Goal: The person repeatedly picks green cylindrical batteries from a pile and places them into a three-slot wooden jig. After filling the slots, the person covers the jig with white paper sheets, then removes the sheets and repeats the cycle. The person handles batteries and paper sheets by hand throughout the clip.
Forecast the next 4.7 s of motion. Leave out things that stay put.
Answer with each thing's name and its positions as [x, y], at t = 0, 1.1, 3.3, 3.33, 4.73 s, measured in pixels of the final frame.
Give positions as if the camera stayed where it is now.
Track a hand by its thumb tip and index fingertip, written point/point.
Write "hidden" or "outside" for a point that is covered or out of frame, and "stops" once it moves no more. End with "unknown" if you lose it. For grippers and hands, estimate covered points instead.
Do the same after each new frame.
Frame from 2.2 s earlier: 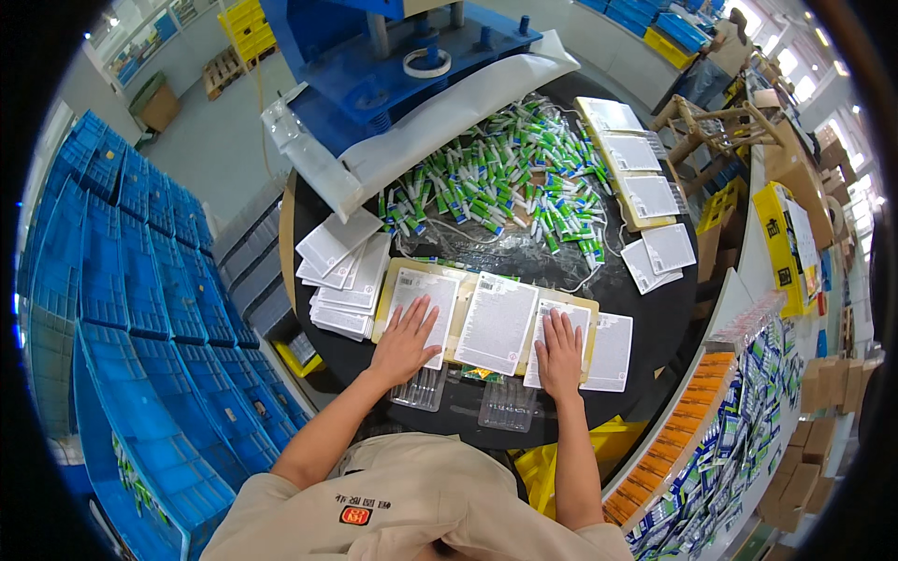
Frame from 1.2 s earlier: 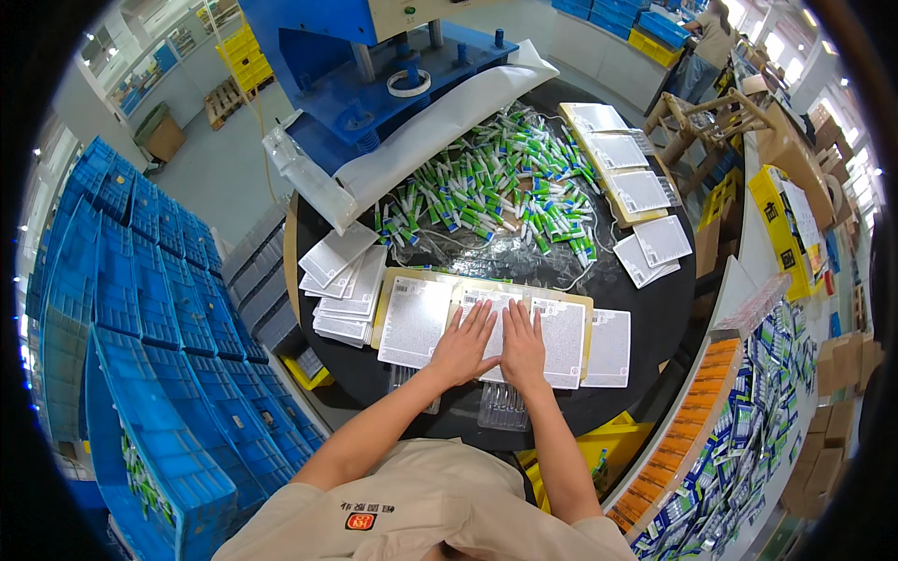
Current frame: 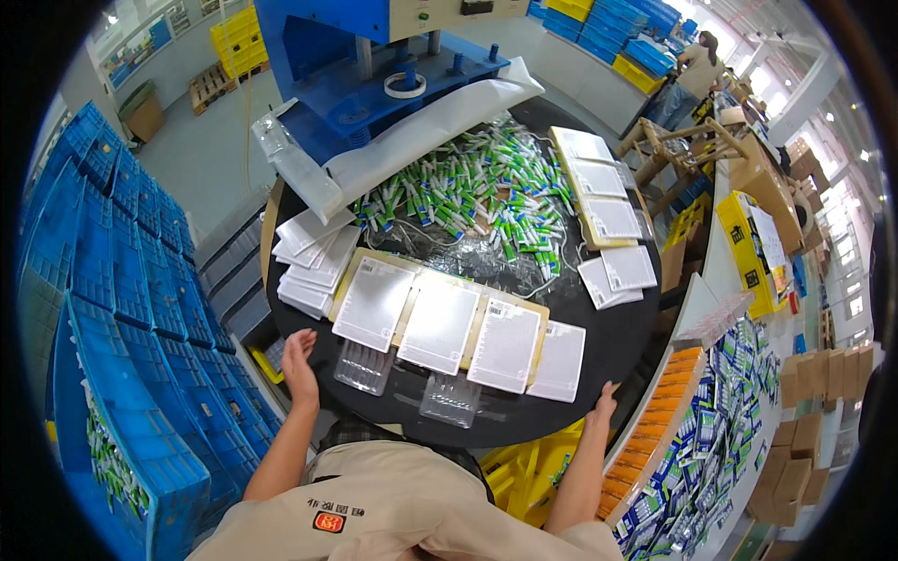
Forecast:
white-backed blister pack: [599, 180] [507, 340] hidden hidden hidden
clear plastic blister tray: hidden [436, 400] [382, 377] [382, 377] [404, 309]
clear plastic blister tray: hidden hidden [471, 407] [470, 407] [468, 329]
left hand: [291, 339]/[308, 335] [263, 317]/[276, 321] [368, 396]/[368, 396] [368, 397]/[369, 396] [454, 378]/[455, 357]
right hand: [606, 382]/[597, 385] [489, 388]/[495, 348] [460, 437]/[462, 429] [462, 437]/[464, 429] [498, 345]/[498, 338]

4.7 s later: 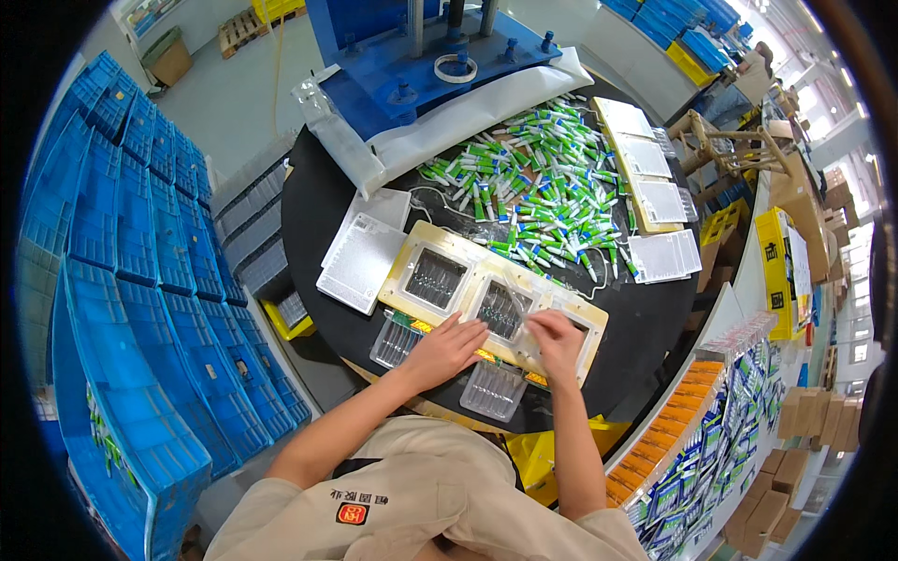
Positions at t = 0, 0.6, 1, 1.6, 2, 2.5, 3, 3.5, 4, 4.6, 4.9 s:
clear plastic blister tray: [536, 331] [563, 339] stops
green and white tube: hidden hidden [543, 263] [513, 319] hidden hidden hidden [506, 304] stops
green and white tube: hidden hidden [497, 235] [506, 280] [505, 294] [516, 291] [490, 293] stops
green and white tube: hidden hidden hidden hidden [562, 259] [574, 254] [530, 333] [518, 317] stops
green and white tube: hidden hidden hidden hidden hidden hidden hidden hidden [518, 241] [511, 290] [493, 307]
green and white tube: hidden hidden hidden hidden hidden hidden hidden hidden hidden [574, 260] [557, 338]
left hand: [478, 358]/[483, 336] [482, 342]/[484, 330] [492, 256]/[489, 244] [510, 280]/[500, 276] [491, 309]/[488, 296] [507, 326]/[514, 318] [508, 327]/[499, 321] [492, 356]/[496, 325] [516, 260]/[515, 248] [501, 297]/[517, 285] [480, 335]/[491, 325]
right hand: [529, 329]/[531, 322] [546, 361]/[548, 356] [540, 272]/[544, 265] [513, 348]/[512, 328] [555, 268]/[559, 256] [569, 272]/[571, 261] [529, 353]/[535, 335] [531, 274]/[544, 270] [525, 335]/[517, 319] [570, 276]/[571, 265] [547, 359]/[556, 346]

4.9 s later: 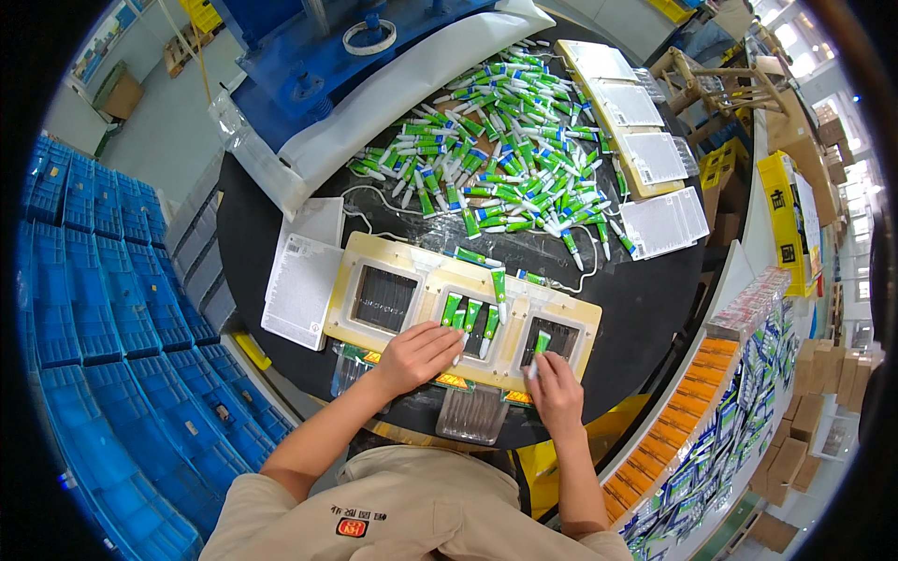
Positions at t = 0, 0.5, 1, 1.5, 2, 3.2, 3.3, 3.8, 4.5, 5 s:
green and white tube: [490, 330] [472, 323] [481, 325] stops
green and white tube: [500, 292] [493, 291] [493, 324] [489, 332] stops
green and white tube: hidden hidden [570, 248] [572, 247] [567, 342] [561, 340] [566, 348] stops
green and white tube: hidden hidden hidden hidden [520, 227] [541, 339] stops
green and white tube: hidden hidden hidden hidden hidden [522, 234] [511, 258] [554, 347] [557, 342] [552, 339]
left hand: [448, 353]/[459, 341] [458, 361]/[460, 322] [455, 370]/[464, 326] [467, 345]/[474, 306] [514, 244]/[514, 228] [507, 246]/[519, 229] [498, 277]/[509, 254] [532, 370]/[545, 354] [535, 374]/[547, 362] [543, 376]/[549, 366]
right hand: [532, 369]/[540, 355] [495, 309]/[504, 290] [480, 346]/[486, 326] [561, 262]/[573, 252] [560, 362]/[565, 341] [541, 343]/[548, 333] [581, 299]/[591, 289] [594, 346]/[601, 338] [570, 372]/[577, 360] [574, 362]/[579, 351]

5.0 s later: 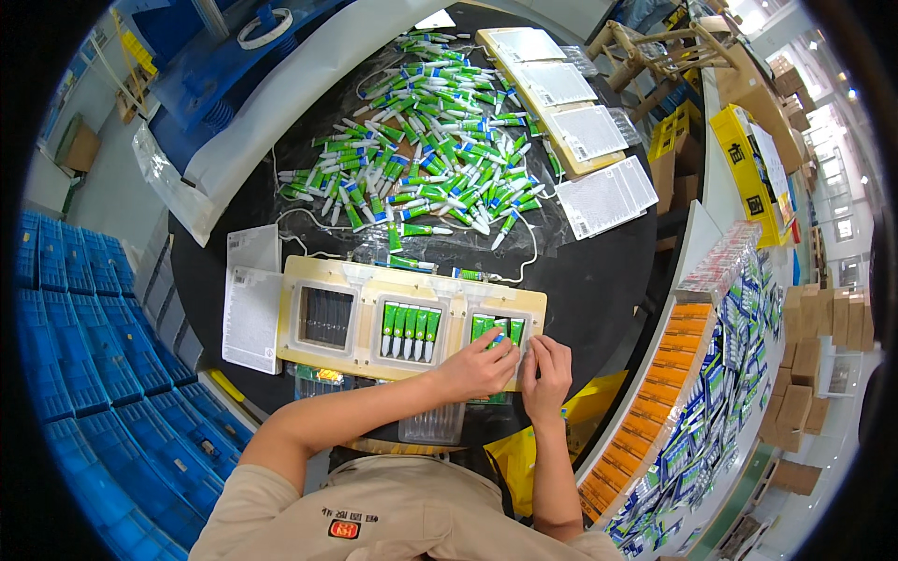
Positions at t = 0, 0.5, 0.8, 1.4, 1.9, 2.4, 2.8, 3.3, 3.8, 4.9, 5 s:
green and white tube: hidden hidden hidden hidden hidden hidden [413, 215] [320, 303] stops
green and white tube: hidden hidden hidden hidden hidden hidden [465, 221] [326, 315] stops
green and white tube: hidden hidden hidden hidden hidden hidden hidden hidden [332, 208] [332, 307] [334, 307]
green and white tube: hidden hidden hidden hidden hidden hidden hidden hidden [363, 190] [331, 315] [331, 315]
green and white tube: hidden hidden hidden hidden hidden hidden hidden hidden hidden [378, 233] [379, 267]
left hand: [501, 371]/[505, 360] [454, 356]/[458, 346] [407, 314]/[413, 306] [485, 390]/[506, 347] [484, 393]/[503, 348] [452, 305]/[455, 282] [401, 249]/[399, 239] [313, 337]/[323, 319] [338, 220]/[329, 211] [330, 341]/[329, 323] [341, 343]/[336, 322]
right hand: [531, 352]/[534, 341] [495, 364]/[504, 362] [505, 366]/[507, 350] [518, 355]/[519, 339] [518, 354]/[517, 336] [507, 282]/[507, 270] [475, 233]/[481, 223] [347, 337]/[343, 314] [355, 212]/[369, 208] [388, 248]/[386, 236] [387, 284]/[377, 270]

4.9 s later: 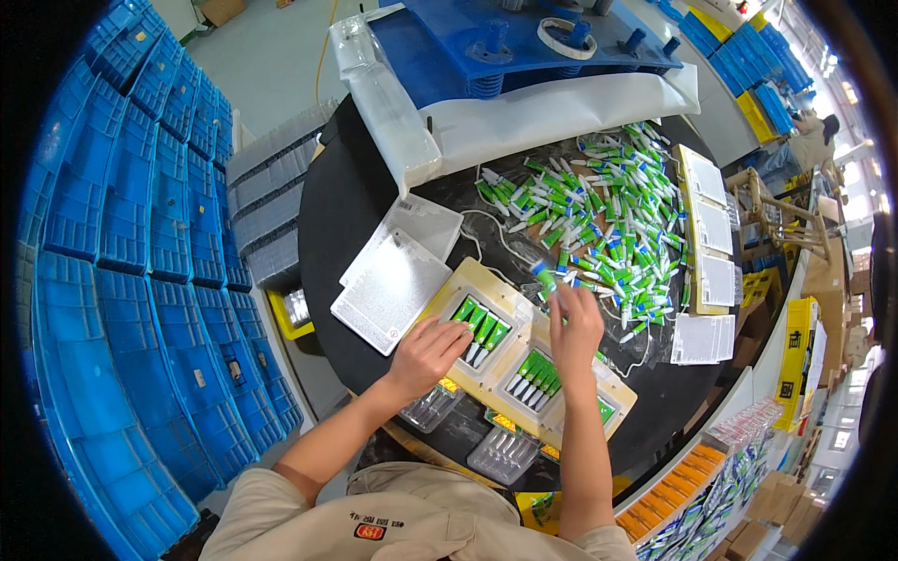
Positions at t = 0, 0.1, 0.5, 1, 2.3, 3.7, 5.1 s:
green and white tube: [546, 279] [539, 312] [481, 324] [480, 322] [472, 323] hidden hidden
white printed card: hidden hidden hidden hidden [399, 283] [512, 356] [580, 416]
white printed card: hidden hidden hidden hidden hidden [453, 366] [523, 381]
white printed card: hidden hidden hidden hidden hidden [447, 383] [458, 347]
left hand: [456, 350]/[465, 334] [464, 356]/[470, 335] [467, 377]/[477, 336] [465, 375]/[478, 333] [384, 267]/[369, 248] [447, 349]/[453, 345] [472, 373]/[483, 326]
right hand: [552, 299]/[558, 288] [542, 331]/[545, 317] [492, 373]/[489, 349] [493, 363]/[490, 340] [463, 365]/[477, 331] [513, 369]/[528, 356] [556, 416]/[586, 402]

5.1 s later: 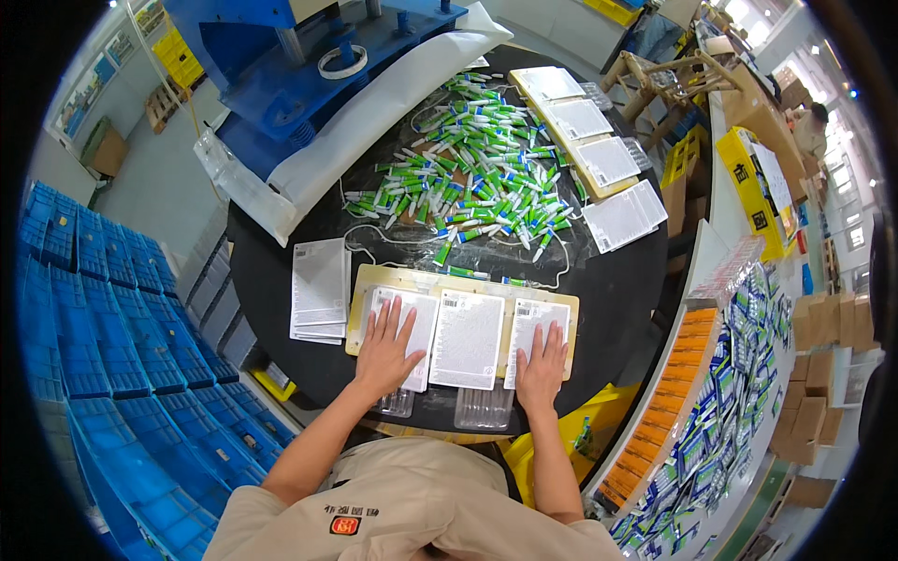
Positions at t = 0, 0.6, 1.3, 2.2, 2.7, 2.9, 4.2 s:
white printed card: [398, 337] [395, 324] [398, 318] [412, 321] [408, 317] [407, 313] [382, 300]
left hand: [421, 352]/[409, 310] [421, 378]/[424, 327] [392, 393]/[386, 376] [317, 343]/[320, 321] [358, 347]/[352, 316] [401, 342]/[404, 314] [284, 392]/[295, 387]
right hand: [519, 354]/[539, 329] [447, 389]/[454, 341] [397, 375]/[394, 330] [411, 376]/[402, 352] [411, 375]/[400, 351] [408, 374]/[398, 352] [627, 329]/[618, 335]

